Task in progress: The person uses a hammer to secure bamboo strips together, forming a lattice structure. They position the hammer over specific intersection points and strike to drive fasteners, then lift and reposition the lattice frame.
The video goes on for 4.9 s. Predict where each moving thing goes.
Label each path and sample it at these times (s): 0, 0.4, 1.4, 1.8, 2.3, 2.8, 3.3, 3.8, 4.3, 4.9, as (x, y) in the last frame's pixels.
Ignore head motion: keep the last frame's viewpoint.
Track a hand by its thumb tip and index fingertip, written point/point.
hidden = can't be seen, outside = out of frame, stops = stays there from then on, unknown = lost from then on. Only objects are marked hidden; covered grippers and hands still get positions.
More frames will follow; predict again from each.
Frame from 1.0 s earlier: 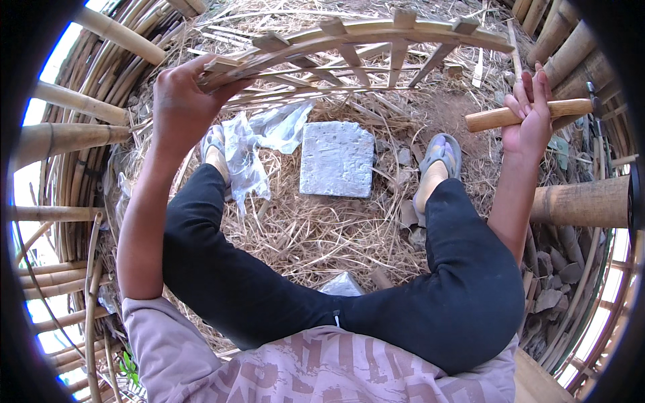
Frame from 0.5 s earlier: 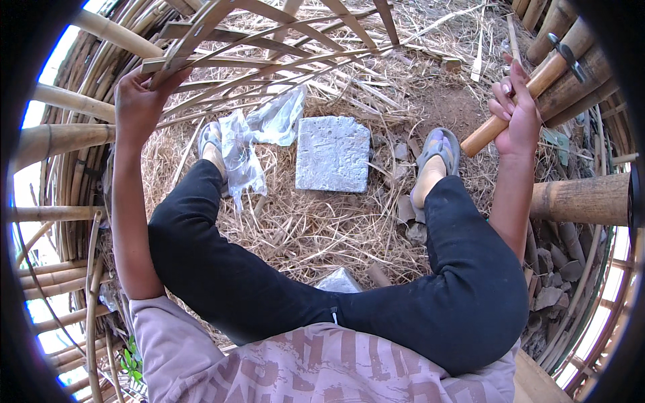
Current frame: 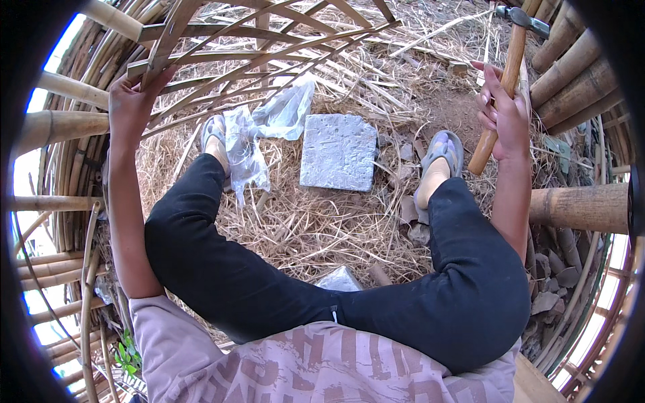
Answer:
bamboo lattice frame: (252, 48) (246, 52) (245, 54) (247, 55) (248, 54) (255, 55) (347, 89) (351, 114) (284, 31) (339, 77)
wooden-handled hammer: (508, 81) (502, 77) (498, 76) (497, 77) (497, 78) (496, 77) (492, 78) (502, 82) (516, 87) (524, 100)
left hand: (171, 72)/(167, 67) (163, 79)/(159, 73) (165, 77)/(160, 73) (166, 77)/(161, 74) (167, 76)/(163, 72) (171, 77)/(166, 73) (221, 102)/(219, 75) (225, 136)/(235, 107) (203, 37)/(207, 19) (275, 108)/(282, 96)
right hand: (487, 67)/(475, 65) (479, 65)/(467, 64) (477, 64)/(465, 66) (476, 64)/(464, 68) (475, 64)/(464, 68) (475, 64)/(465, 68) (475, 67)/(465, 66) (481, 66)/(469, 67) (499, 68)/(488, 68) (508, 78)/(498, 79)

